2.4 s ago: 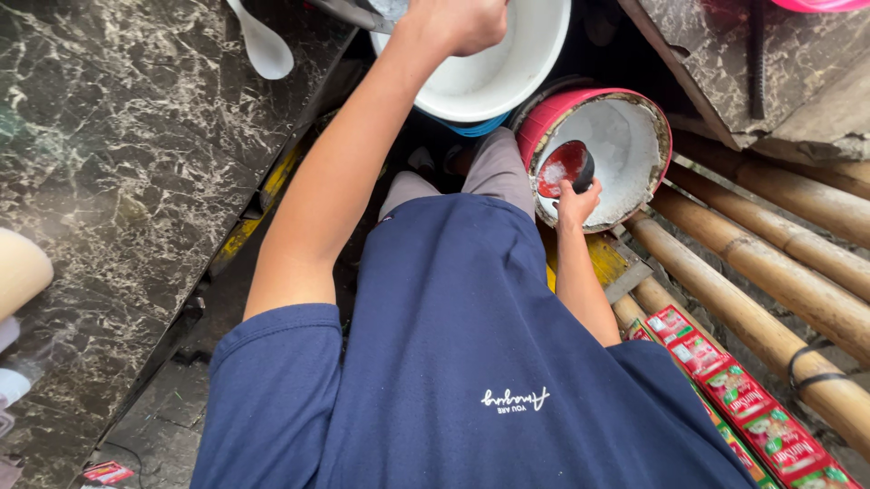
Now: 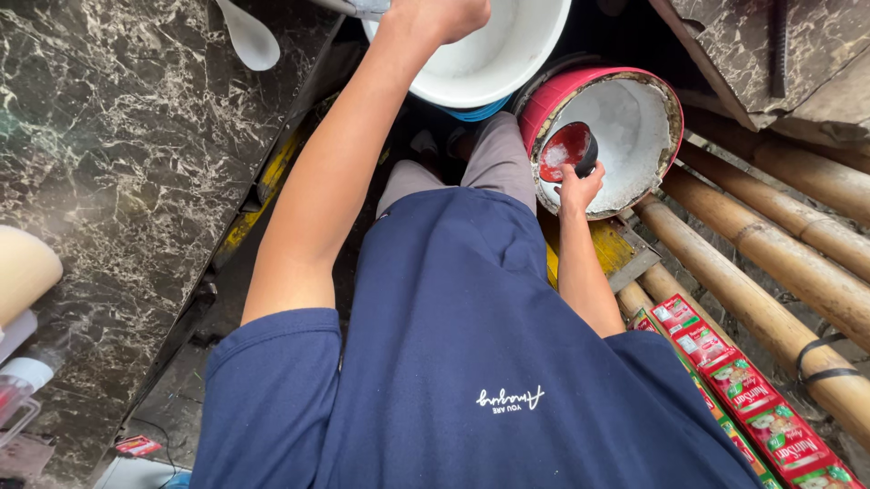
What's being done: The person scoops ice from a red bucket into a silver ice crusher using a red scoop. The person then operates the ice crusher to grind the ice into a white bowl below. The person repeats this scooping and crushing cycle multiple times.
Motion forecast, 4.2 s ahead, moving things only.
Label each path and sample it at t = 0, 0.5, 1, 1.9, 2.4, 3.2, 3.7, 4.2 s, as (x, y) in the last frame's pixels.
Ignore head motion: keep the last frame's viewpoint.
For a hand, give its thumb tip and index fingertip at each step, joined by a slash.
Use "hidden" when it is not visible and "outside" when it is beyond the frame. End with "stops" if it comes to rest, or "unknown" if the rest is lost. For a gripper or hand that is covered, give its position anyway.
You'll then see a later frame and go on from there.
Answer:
red and black scoop bowl: (568, 151) (566, 152) (566, 159) (597, 90) outside (592, 176) (572, 176) (541, 157)
right hand: (561, 164)/(592, 157) (561, 163)/(593, 157) (561, 167)/(592, 161) (596, 125)/(621, 93) (475, 20)/outside (589, 197)/(614, 170) (568, 178)/(590, 178) (538, 167)/(554, 155)

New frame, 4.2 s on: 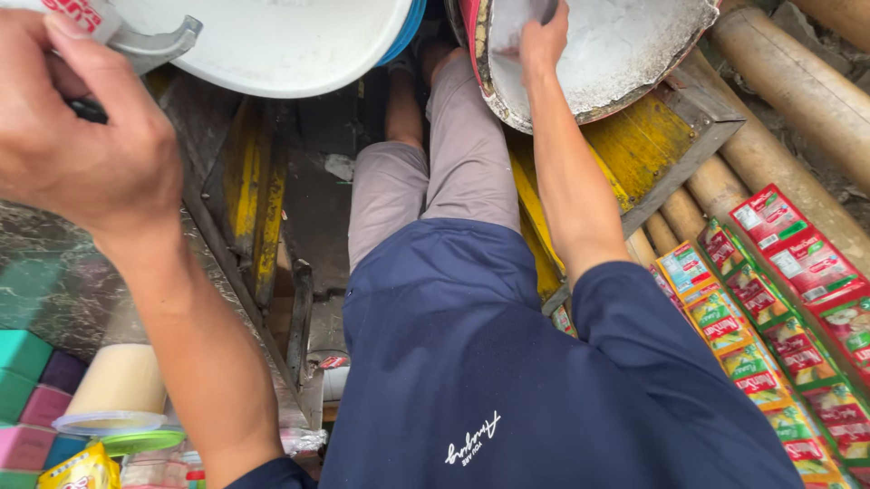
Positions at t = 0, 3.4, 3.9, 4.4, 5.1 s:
red and black scoop bowl: (533, 14) (599, 27) (558, 65) (561, 73) (512, 52)
right hand: (532, 35)/outside (603, 56)/(646, 34) (558, 81)/(602, 58) (562, 84)/(605, 75) (532, 78)/(519, 25)

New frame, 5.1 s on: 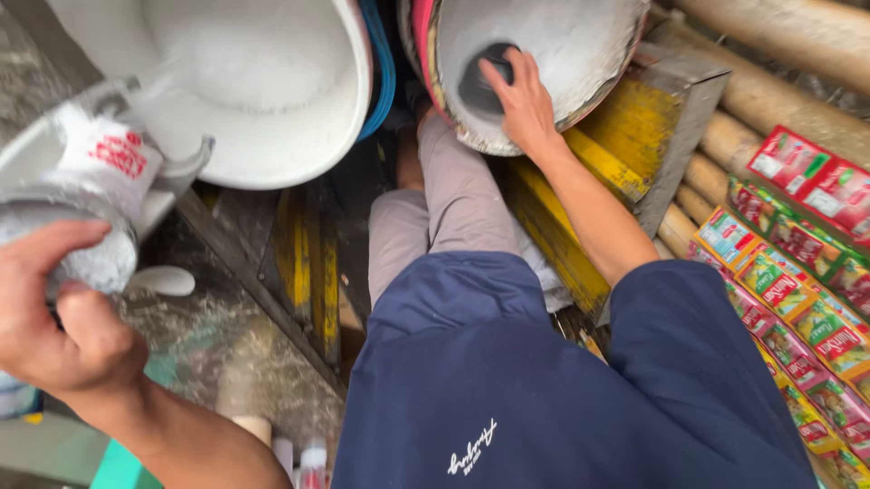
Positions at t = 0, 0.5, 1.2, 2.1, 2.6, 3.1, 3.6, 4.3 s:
red and black scoop bowl: (489, 79) (504, 73) (523, 66) (484, 113) (439, 123) (440, 130) (438, 131) (432, 135)
ice crusher lever with red handle: hidden hidden hidden (76, 354) (122, 279) (118, 264) (118, 259) (137, 250)
left hand: (91, 303)/(95, 252) (90, 288)/(95, 239) (99, 287)/(109, 243) (130, 309)/(140, 301) (197, 248)/(200, 248) (191, 231)/(190, 235) (182, 228)/(186, 232) (192, 212)/(194, 212)
right hand: (517, 96)/(488, 54) (496, 25)/outside (539, 99)/(537, 65) (506, 146)/(487, 109) (474, 145)/(461, 116) (473, 154)/(458, 120) (473, 152)/(458, 123) (467, 158)/(449, 124)

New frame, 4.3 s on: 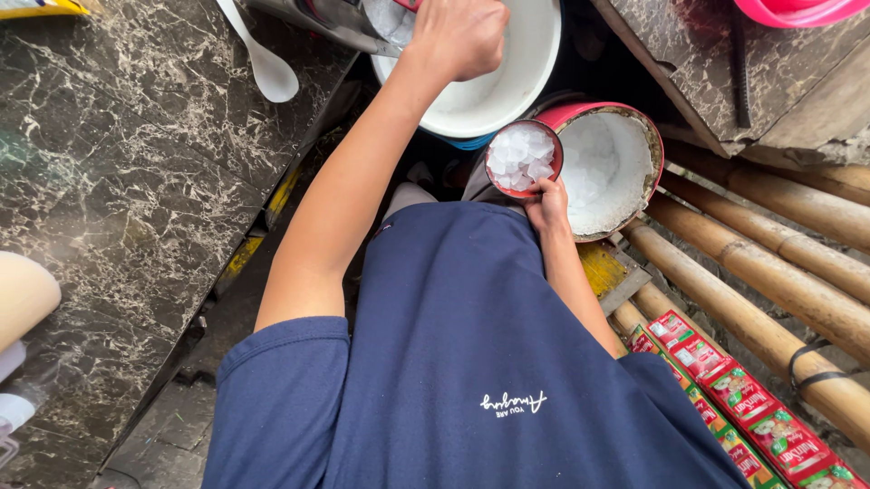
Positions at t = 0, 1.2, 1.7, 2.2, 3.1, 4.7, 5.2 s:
red and black scoop bowl: (523, 158) (519, 158) (521, 158) (521, 159) (524, 159) outside outside
left hand: (488, 29)/(483, 31) (480, 23)/(485, 18) (473, 31)/(474, 26) (471, 28)/(476, 20) (474, 21)/(474, 12) unknown
right hand: (534, 186)/(537, 161) (531, 186)/(534, 160) (533, 186)/(537, 159) (533, 186)/(535, 158) (534, 188)/(537, 158) outside outside

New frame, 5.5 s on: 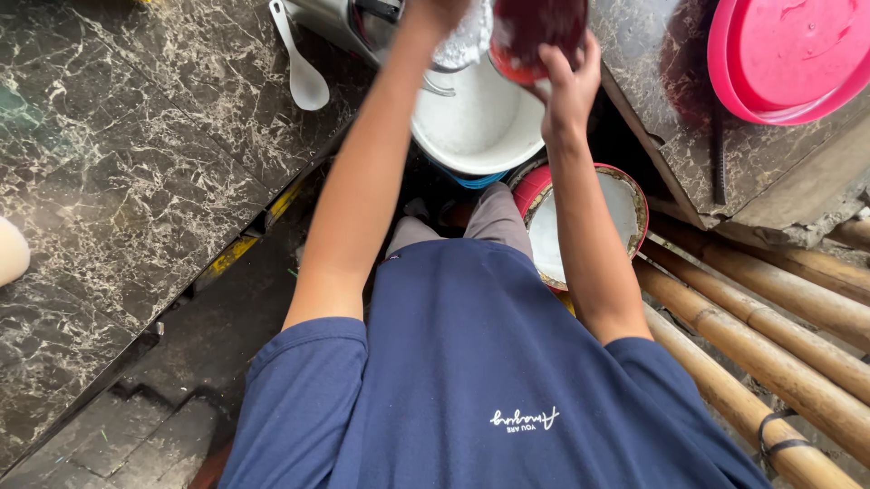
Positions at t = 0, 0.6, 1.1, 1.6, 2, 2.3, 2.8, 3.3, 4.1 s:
red and black scoop bowl: (538, 35) (601, 204) (561, 223) (558, 219) stops
right hand: (548, 52)/(574, 25) (603, 214)/(617, 219) (562, 228)/(583, 228) (560, 225)/(582, 224) stops

